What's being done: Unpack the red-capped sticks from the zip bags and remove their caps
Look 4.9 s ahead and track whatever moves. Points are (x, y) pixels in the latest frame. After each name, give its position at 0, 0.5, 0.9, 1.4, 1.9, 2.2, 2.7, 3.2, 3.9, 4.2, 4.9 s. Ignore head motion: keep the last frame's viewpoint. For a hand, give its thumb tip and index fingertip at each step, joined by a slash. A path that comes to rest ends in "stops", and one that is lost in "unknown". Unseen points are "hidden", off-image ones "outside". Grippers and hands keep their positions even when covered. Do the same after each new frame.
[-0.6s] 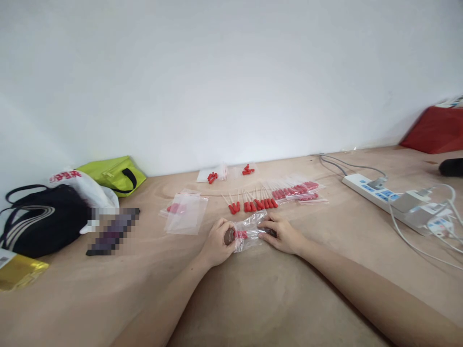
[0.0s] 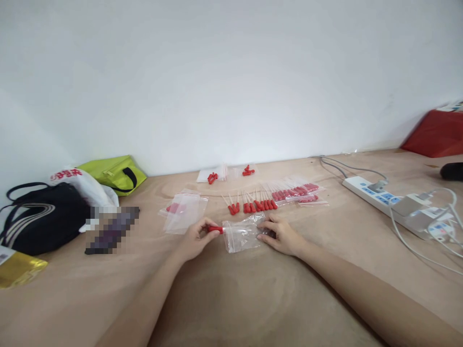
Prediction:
clear zip bag: (244, 234) (244, 232) (245, 231) (245, 236) (243, 241) (233, 243) (195, 213) stops
clear zip bag: (178, 206) (178, 206) (178, 206) (178, 206) (178, 206) (178, 206) (178, 206) (174, 206) (254, 246) (253, 236) (255, 245)
bunch of red-capped sticks: (216, 229) (210, 210) (224, 212) stops
bunch of red-capped sticks: (174, 208) (174, 208) (174, 208) (174, 208) (174, 208) (174, 208) (170, 208) (167, 208) (249, 247) (249, 241) (252, 249)
left hand: (219, 231)/(216, 230) (212, 214)/(215, 214) (228, 214)/(230, 210) (229, 226)/(227, 222) (230, 234)/(231, 222) (221, 234)/(222, 236) (184, 213)/(176, 216) (159, 199)/(155, 201) (245, 223)/(239, 221) (242, 240)/(238, 231) (251, 249)/(245, 239)
right hand: (260, 237)/(257, 230) (260, 238)/(257, 230) (260, 238)/(256, 230) (259, 242)/(254, 233) (258, 249)/(252, 226) (258, 252)/(251, 230) (258, 252)/(251, 231) (258, 251)/(251, 230) (258, 248)/(252, 223) (259, 236)/(255, 221) (245, 239)/(235, 239)

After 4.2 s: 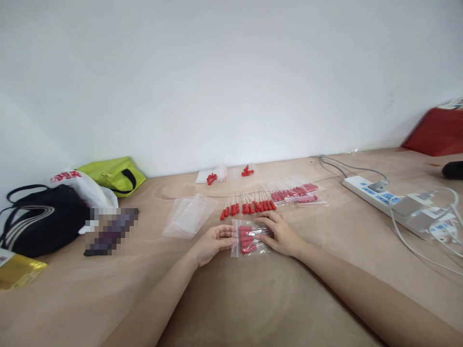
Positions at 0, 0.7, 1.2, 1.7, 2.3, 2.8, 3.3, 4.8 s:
clear zip bag: (251, 238) (253, 246) (255, 245) (256, 248) (251, 239) (254, 238) (252, 236) (248, 235)
bunch of red-capped sticks: (247, 243) (250, 251) (250, 250) (250, 249) (248, 242) (248, 241) (247, 238) (189, 246)
left hand: (240, 242)/(237, 232) (249, 250)/(243, 241) (247, 241)/(241, 245) (246, 237)/(241, 243) (239, 241)/(241, 237) (248, 251)/(249, 238) (245, 247)/(245, 242) (195, 255)/(191, 252)
right hand: (258, 237)/(254, 222) (244, 240)/(233, 241) (246, 238)/(241, 240) (247, 238)/(241, 238) (263, 252)/(257, 232) (260, 240)/(257, 228) stops

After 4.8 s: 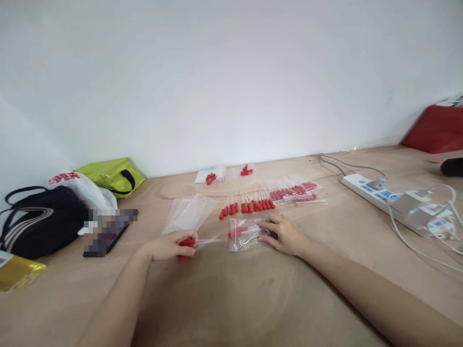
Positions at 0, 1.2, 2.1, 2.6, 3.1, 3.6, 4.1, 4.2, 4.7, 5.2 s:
bunch of red-capped sticks: (189, 246) (214, 212) stops
bunch of red-capped sticks: (238, 231) (238, 232) (238, 232) (238, 232) (236, 232) (224, 234) (215, 242) (212, 246) (203, 218) (209, 211)
left hand: (195, 255)/(190, 252) (208, 204)/(207, 211) (209, 209)/(206, 218) (229, 234)/(229, 237) (237, 238)/(239, 233) (223, 239)/(225, 235) (222, 244)/(220, 244) (216, 252)/(213, 252) (216, 216)/(205, 220) (215, 206)/(209, 209)

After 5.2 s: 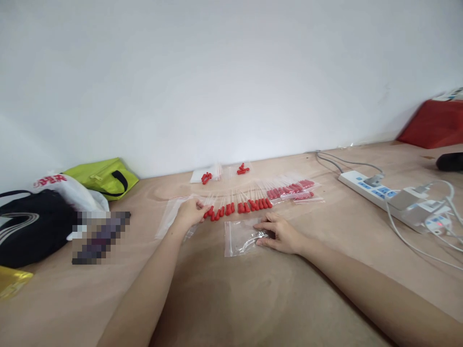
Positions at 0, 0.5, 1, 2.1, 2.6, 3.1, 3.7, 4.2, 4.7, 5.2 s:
clear zip bag: (243, 238) (247, 244) (185, 202) (181, 216) stops
clear zip bag: (284, 188) (284, 188) (287, 188) (245, 236) (244, 247) (243, 253) (243, 257) (240, 257) (236, 258) (235, 260)
bunch of red-capped sticks: hidden hidden hidden (253, 227) (247, 245) (248, 253) (247, 255) (244, 252) (241, 253) (240, 259)
bunch of red-capped sticks: hidden hidden hidden (256, 239) (247, 255) (248, 262) (247, 264) (244, 262) (241, 262) (240, 266)
left hand: (211, 207)/(205, 210) (233, 240)/(227, 232) (172, 219)/(166, 219) (215, 234)/(217, 215) (245, 241)/(252, 228) (247, 241)/(256, 243) (252, 243)/(260, 241) (246, 241)/(250, 244) (246, 241)/(247, 245) (247, 246)/(244, 251)
right hand: (258, 243)/(253, 229) (259, 251)/(249, 244) (286, 200)/(283, 191) (257, 218)/(258, 224) (252, 239)/(253, 224) (248, 248)/(254, 224) (250, 250)/(258, 230) (251, 244)/(253, 246) (255, 246)/(249, 248) (251, 250)/(255, 254)

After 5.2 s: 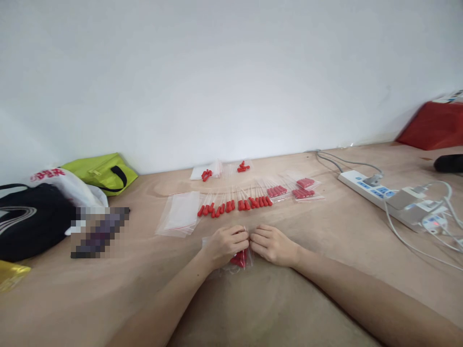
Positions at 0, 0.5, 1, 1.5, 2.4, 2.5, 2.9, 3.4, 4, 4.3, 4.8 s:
clear zip bag: (235, 256) (235, 251) (238, 250) (238, 244) (240, 244) (240, 244) (234, 242) (230, 250) (230, 251) (231, 251) (234, 252)
bunch of red-capped sticks: (239, 255) (238, 242) (241, 240) (241, 237) (245, 237) (245, 237) (254, 227) (270, 188) (233, 204) stops
bunch of red-capped sticks: (239, 262) (239, 257) (242, 256) (240, 249) (242, 245) (241, 245) (235, 239) (236, 241) (237, 242) (236, 242) (240, 244)
left hand: (247, 243)/(243, 248) (232, 256)/(238, 232) (232, 259)/(238, 233) (229, 250)/(234, 232) (229, 249)/(234, 237) (228, 249)/(234, 237) (222, 244)/(227, 233) (222, 262)/(228, 234) (222, 264)/(227, 237) (220, 249)/(224, 236) (225, 255)/(232, 236)
right hand: (251, 246)/(254, 251) (256, 247)/(248, 241) (249, 248)/(244, 238) (247, 258)/(246, 239) (247, 252)/(247, 240) (249, 251)/(249, 242) (257, 233)/(259, 226) (274, 189)/(275, 187) (237, 206)/(233, 201) (260, 229)/(261, 231) (240, 258)/(245, 242)

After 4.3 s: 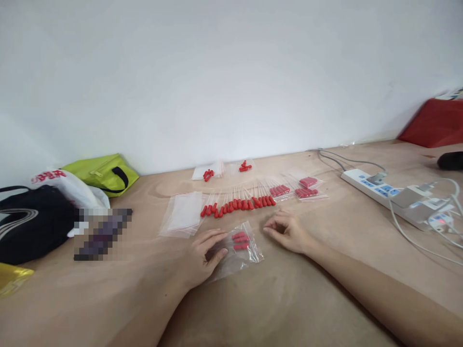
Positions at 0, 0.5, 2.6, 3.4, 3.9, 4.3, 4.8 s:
clear zip bag: (235, 251) (239, 252) (180, 214) stops
bunch of red-capped sticks: (240, 242) (244, 243) (220, 208) (218, 212) stops
left hand: (224, 249)/(228, 236) (230, 255)/(236, 236) (167, 219)/(154, 217) (210, 230)/(209, 228) (209, 231)/(209, 230) stops
right hand: (264, 229)/(265, 230) (244, 258)/(249, 242) (215, 215)/(215, 206) (282, 195)/(282, 196) (274, 194)/(278, 193) (275, 197)/(274, 189) (285, 191)/(281, 192)

